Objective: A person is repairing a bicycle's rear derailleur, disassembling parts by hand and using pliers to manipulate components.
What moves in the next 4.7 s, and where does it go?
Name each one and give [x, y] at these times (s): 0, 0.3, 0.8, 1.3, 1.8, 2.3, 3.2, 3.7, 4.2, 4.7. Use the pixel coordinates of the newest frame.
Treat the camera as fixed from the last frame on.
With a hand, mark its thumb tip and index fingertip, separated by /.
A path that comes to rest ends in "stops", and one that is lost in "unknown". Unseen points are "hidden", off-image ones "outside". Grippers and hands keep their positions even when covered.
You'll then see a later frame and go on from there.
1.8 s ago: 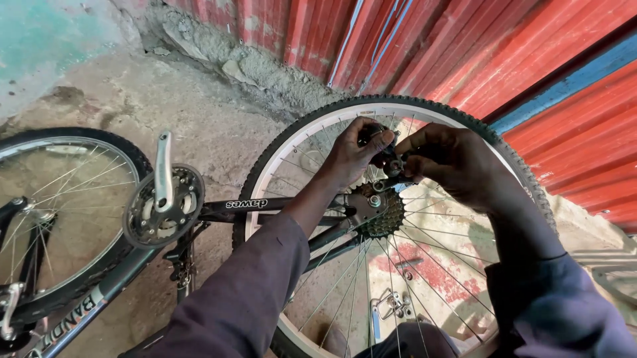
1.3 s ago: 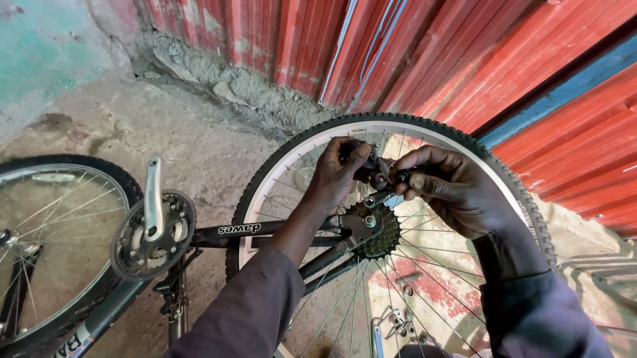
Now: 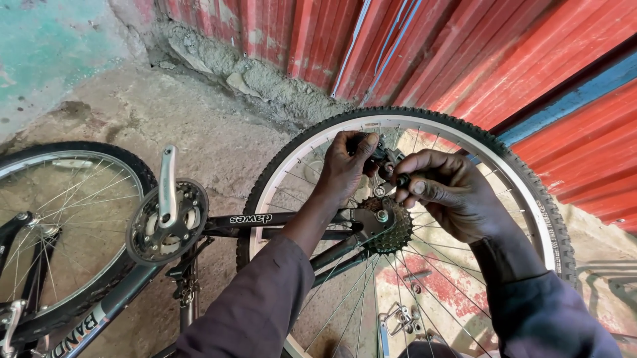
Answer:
rear derailleur with red pulley: [378, 159] [380, 158] [381, 157] [347, 148] [207, 220] [157, 276] [162, 354] [178, 342] [191, 335] [187, 293]
small black mounting bolt: [402, 181] [410, 175] [409, 169] [416, 167] [312, 256] [246, 295] hidden hidden hidden [280, 283]
left hand: [368, 136]/[362, 140] [371, 134]/[364, 139] [367, 134]/[363, 133] [324, 140]/[311, 132] [195, 247]/[140, 241] [185, 307]/[107, 300] outside outside outside [169, 355]/[131, 321]
right hand: [412, 184]/[404, 171] [423, 178]/[411, 165] [414, 179]/[412, 160] [426, 177]/[425, 159] [321, 271]/[325, 239] [252, 304]/[249, 294] [278, 302]/[290, 287] [292, 285]/[301, 268] [294, 275]/[301, 260] [279, 300]/[293, 284]

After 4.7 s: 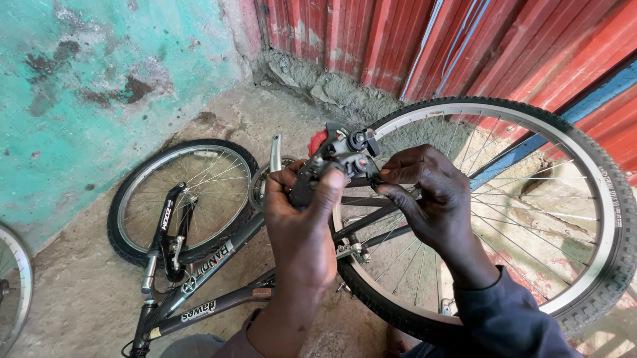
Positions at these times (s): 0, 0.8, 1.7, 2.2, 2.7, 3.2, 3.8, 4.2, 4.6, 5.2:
rear derailleur with red pulley: [334, 164] [335, 166] [325, 190] [330, 199] [331, 198] [331, 199] [336, 206] [348, 212] [348, 215] [351, 220]
small black mounting bolt: [376, 181] [387, 181] [370, 193] [371, 189] [378, 184] [375, 190] [372, 205] [357, 213] stops
left hand: [331, 184]/[301, 185] [340, 182]/[312, 164] [340, 181]/[316, 150] [346, 165]/[325, 158] [329, 167]/[322, 155] [329, 167]/[325, 156] [336, 171]/[339, 180] [349, 169]/[359, 190] [340, 173]/[361, 195] [354, 178]/[368, 196]
right hand: [375, 192]/[384, 182] [378, 196]/[383, 173] [371, 214]/[366, 192] [388, 188]/[373, 181] [388, 193]/[379, 176] [378, 200]/[376, 181] [382, 209]/[378, 197] [361, 225]/[365, 210] [358, 235]/[359, 219] [359, 232]/[366, 214]

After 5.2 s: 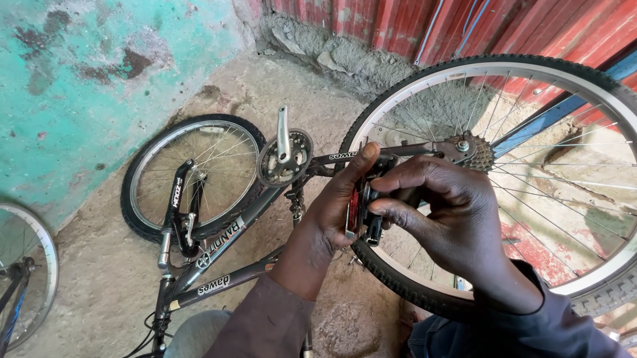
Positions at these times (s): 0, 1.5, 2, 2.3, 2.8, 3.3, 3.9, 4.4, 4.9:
rear derailleur with red pulley: [364, 199] [380, 191] [377, 198] [383, 183] [373, 180] [371, 187] [376, 190] [374, 183] [368, 188]
small black mounting bolt: [370, 194] [437, 179] [430, 177] [423, 148] [410, 149] [405, 155] [412, 157] [410, 159] [409, 162]
left hand: [367, 153]/[383, 172] [392, 183]/[370, 145] [338, 158]/[347, 150] [423, 228]/[394, 155] [406, 188]/[383, 161] [388, 180]/[374, 164] [361, 176]/[355, 154] [395, 195]/[373, 172] [392, 199]/[371, 182]
right hand: [373, 212]/[382, 193] [449, 195]/[443, 168] [433, 192]/[430, 171] [421, 161]/[416, 139] [406, 163]/[420, 144] [398, 164]/[416, 150] [410, 177]/[428, 164] [408, 176]/[424, 169] [411, 181]/[416, 167]

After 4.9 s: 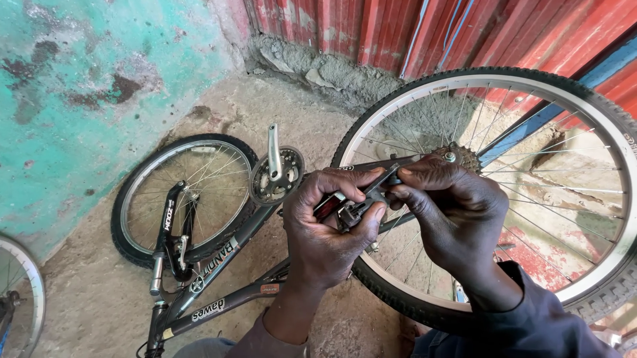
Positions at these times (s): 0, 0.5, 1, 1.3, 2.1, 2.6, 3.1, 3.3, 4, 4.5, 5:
rear derailleur with red pulley: [355, 204] [357, 206] [361, 224] [362, 222] [366, 212] [372, 218] [379, 216] [376, 215] [397, 212] [353, 180] [346, 184]
small black mounting bolt: [394, 176] [399, 181] [397, 212] [395, 212] [400, 192] [404, 180] [408, 179] [400, 179] [397, 177] [406, 165] [407, 170]
left hand: [380, 213]/[357, 198] [380, 222]/[359, 206] [367, 246]/[345, 225] [367, 243]/[341, 221] [381, 225]/[370, 199] [419, 235]/[388, 191] [410, 231]/[387, 185] [406, 222]/[380, 180] [411, 202]/[393, 180] [403, 209]/[397, 206] [400, 204]/[404, 196]
right hand: [398, 195]/[401, 181] [402, 191]/[406, 157] [396, 228]/[408, 205] [392, 227]/[407, 204] [401, 208]/[423, 193] [400, 201]/[420, 178] [414, 199]/[425, 177] [406, 196]/[414, 177] [415, 182]/[403, 179] [405, 195]/[405, 162] [408, 200]/[396, 169]

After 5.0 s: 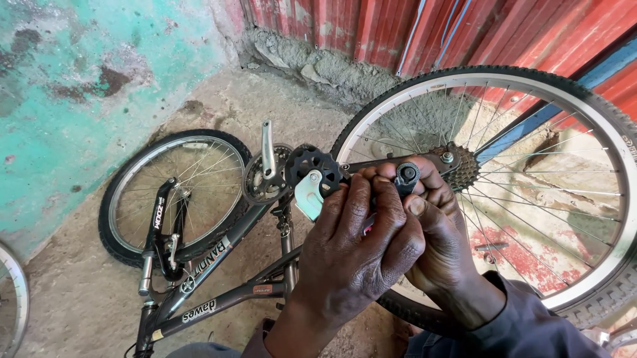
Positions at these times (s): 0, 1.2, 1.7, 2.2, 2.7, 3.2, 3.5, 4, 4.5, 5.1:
rear derailleur with red pulley: [343, 187] [382, 222] [390, 238] [403, 252] [403, 250] [400, 252] [394, 242] [403, 247] [379, 218] [348, 212]
small black mounting bolt: [408, 173] [398, 189] [411, 201] [426, 215] [420, 215] [417, 220] [414, 206] [401, 190] [392, 178] [391, 187]
left hand: [400, 208]/[405, 201] [407, 232]/[389, 176] [415, 240]/[401, 192] [431, 248]/[411, 201] [420, 236]/[413, 204] [416, 238]/[411, 214] [417, 238]/[399, 192] [429, 253]/[424, 202] [393, 224]/[381, 171] [352, 197]/[345, 163]
right hand: [408, 205]/[396, 172] [402, 207]/[411, 193] [417, 214]/[420, 192] [429, 234]/[438, 209] [415, 234]/[427, 210] [418, 240]/[429, 216] [418, 217]/[418, 201] [440, 214]/[410, 215] [387, 190]/[384, 164] [385, 205]/[403, 183]

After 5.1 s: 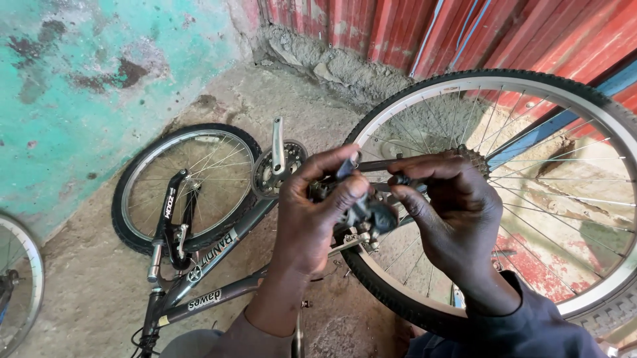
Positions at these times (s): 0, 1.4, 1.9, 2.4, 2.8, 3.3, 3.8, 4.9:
rear derailleur with red pulley: [356, 204] [363, 213] [365, 215] [370, 218] [363, 220] [377, 221] [372, 217] [349, 197]
small black mounting bolt: [400, 180] [398, 186] [400, 187] [399, 188] [404, 194] [410, 198] [404, 195] hidden
left hand: [361, 188]/[356, 155] [395, 203]/[389, 171] [399, 200]/[397, 174] [398, 199]/[396, 172] [404, 209]/[394, 193] [409, 216]/[399, 191] [408, 213]/[398, 186] [384, 189]/[376, 170]
right hand: [393, 198]/[413, 176] [403, 203]/[410, 182] [401, 206]/[409, 186] [402, 207]/[411, 190] [413, 212]/[423, 200] [413, 207]/[426, 196] [417, 203]/[420, 189] [390, 175]/[398, 170]

